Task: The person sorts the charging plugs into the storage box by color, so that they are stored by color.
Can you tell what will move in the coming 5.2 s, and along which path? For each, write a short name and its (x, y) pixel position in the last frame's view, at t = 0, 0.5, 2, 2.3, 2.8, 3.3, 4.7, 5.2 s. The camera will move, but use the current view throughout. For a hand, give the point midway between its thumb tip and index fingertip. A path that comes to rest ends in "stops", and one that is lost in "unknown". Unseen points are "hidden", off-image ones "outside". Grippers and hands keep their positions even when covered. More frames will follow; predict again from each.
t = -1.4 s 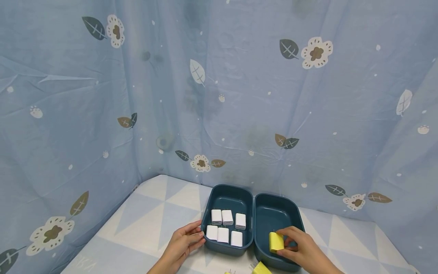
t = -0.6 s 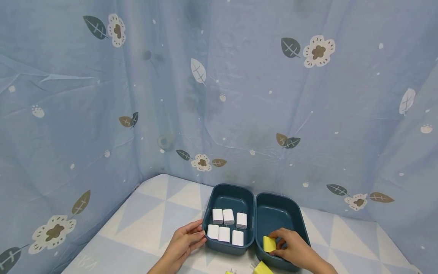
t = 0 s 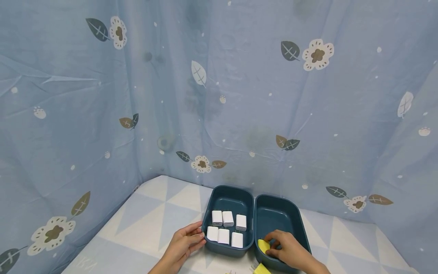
right hand: (262, 249) (264, 248) outside unknown

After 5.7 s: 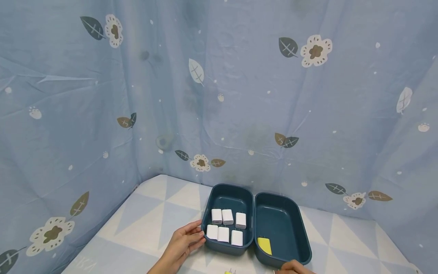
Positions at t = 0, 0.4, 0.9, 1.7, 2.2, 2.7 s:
yellow charging plug: hidden (290, 268) (294, 248) (284, 244) (280, 246) (278, 246)

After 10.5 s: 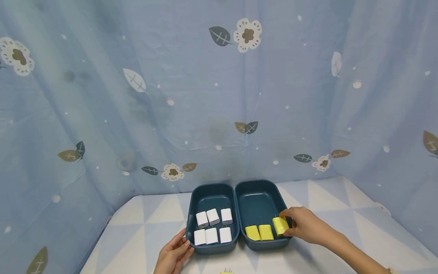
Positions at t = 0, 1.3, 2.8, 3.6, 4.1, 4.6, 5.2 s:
yellow charging plug: hidden hidden hidden hidden hidden outside (260, 264)
right hand: (279, 228) (276, 228) outside outside outside outside (258, 268)

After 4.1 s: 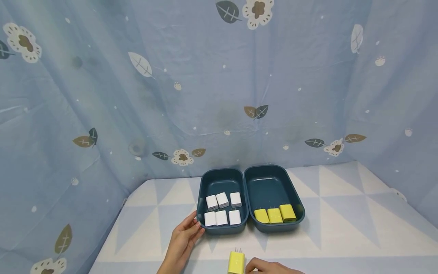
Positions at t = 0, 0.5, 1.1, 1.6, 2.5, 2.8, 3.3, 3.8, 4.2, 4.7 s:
yellow charging plug: hidden (258, 269) (268, 246) (271, 216) (259, 195) (258, 195) stops
right hand: outside outside (266, 250) (269, 216) (256, 196) (255, 196) (255, 197) (248, 198) (233, 251) (234, 264)

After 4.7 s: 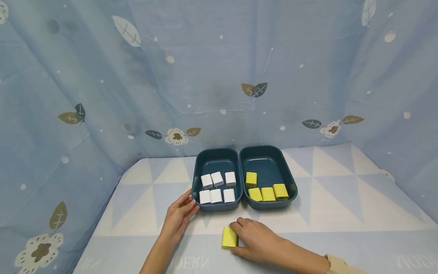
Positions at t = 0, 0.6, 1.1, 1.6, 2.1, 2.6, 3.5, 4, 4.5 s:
yellow charging plug: (229, 237) (240, 236) (254, 221) (266, 205) (269, 197) (273, 189) (268, 176) (265, 176) (264, 176)
right hand: (229, 241) (238, 238) (253, 223) (266, 208) (271, 200) (274, 191) (269, 177) (266, 176) (264, 177)

